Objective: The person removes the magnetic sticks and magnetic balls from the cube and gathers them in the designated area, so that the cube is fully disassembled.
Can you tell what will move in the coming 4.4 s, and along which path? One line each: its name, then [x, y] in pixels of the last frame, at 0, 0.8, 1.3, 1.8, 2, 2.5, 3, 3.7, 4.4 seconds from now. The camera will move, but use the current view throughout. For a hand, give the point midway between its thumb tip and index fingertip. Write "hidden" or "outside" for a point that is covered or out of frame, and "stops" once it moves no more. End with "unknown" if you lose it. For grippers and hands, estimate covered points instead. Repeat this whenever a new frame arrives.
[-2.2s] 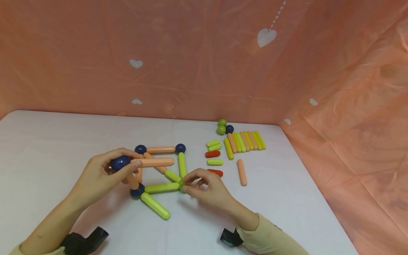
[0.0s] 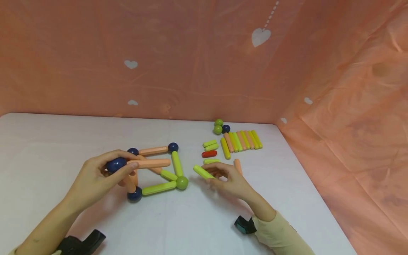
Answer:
long lime-green magnetic stick: [207, 176] [243, 161] [247, 168] stops
long peach magnetic stick: [149, 164] [148, 163] [148, 163] [148, 163] [149, 163] [151, 163] [155, 163] [157, 160] [161, 163]
dark blue magnetic ball: [116, 166] [116, 165] [116, 165] [116, 165] [117, 165] [120, 165] [123, 165] [126, 164] [131, 168]
right hand: [201, 175] [241, 159] [244, 164] [237, 155] [223, 152] [196, 151] [174, 160] [167, 161] [167, 163]

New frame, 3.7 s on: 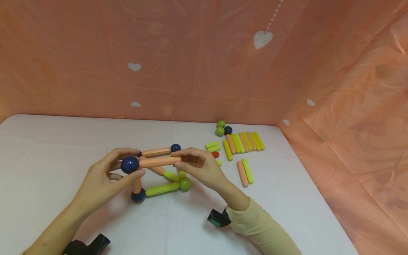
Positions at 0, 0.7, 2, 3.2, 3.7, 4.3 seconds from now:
long peach magnetic stick: [160, 161] [164, 164] [244, 156] [255, 168] stops
left hand: [139, 162] [143, 171] [140, 166] [140, 166] [138, 166] [139, 171]
right hand: [170, 162] [170, 164] [242, 155] [256, 167] [251, 157] [212, 157]

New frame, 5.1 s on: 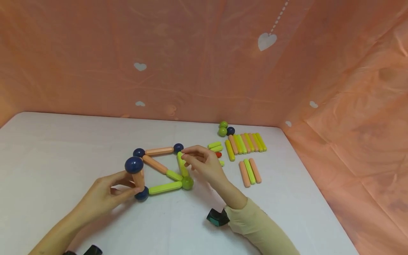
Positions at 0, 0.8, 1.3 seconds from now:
dark blue magnetic ball: hidden [139, 168] [146, 160]

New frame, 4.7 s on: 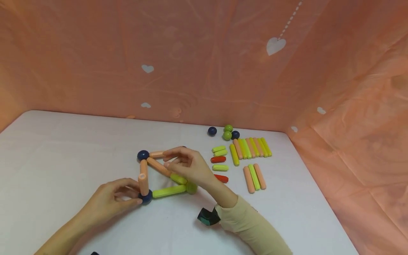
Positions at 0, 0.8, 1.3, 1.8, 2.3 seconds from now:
long peach magnetic stick: [143, 185] [146, 185] [161, 183] [166, 185] [190, 178]
right hand: [163, 161] [143, 182] [163, 178] [168, 184] [191, 178]

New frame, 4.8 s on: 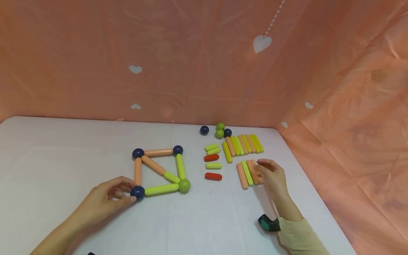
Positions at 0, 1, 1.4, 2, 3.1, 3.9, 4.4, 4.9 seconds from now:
green magnetic ball: [184, 186] [184, 186] [184, 185] [176, 185] [179, 186] [190, 176] [201, 143] [193, 126]
right hand: [253, 164] [192, 174] [178, 185] [169, 186] [167, 185] [182, 174] [196, 141] [190, 125]

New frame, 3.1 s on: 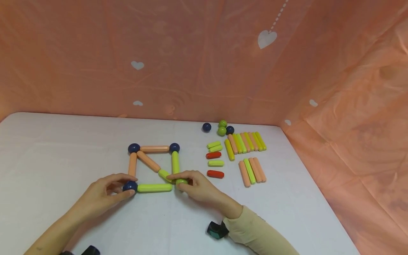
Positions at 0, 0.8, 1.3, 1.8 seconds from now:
green magnetic ball: [181, 184] [192, 174] [203, 141] [196, 124]
right hand: [169, 183] [184, 172] [198, 139] [192, 122]

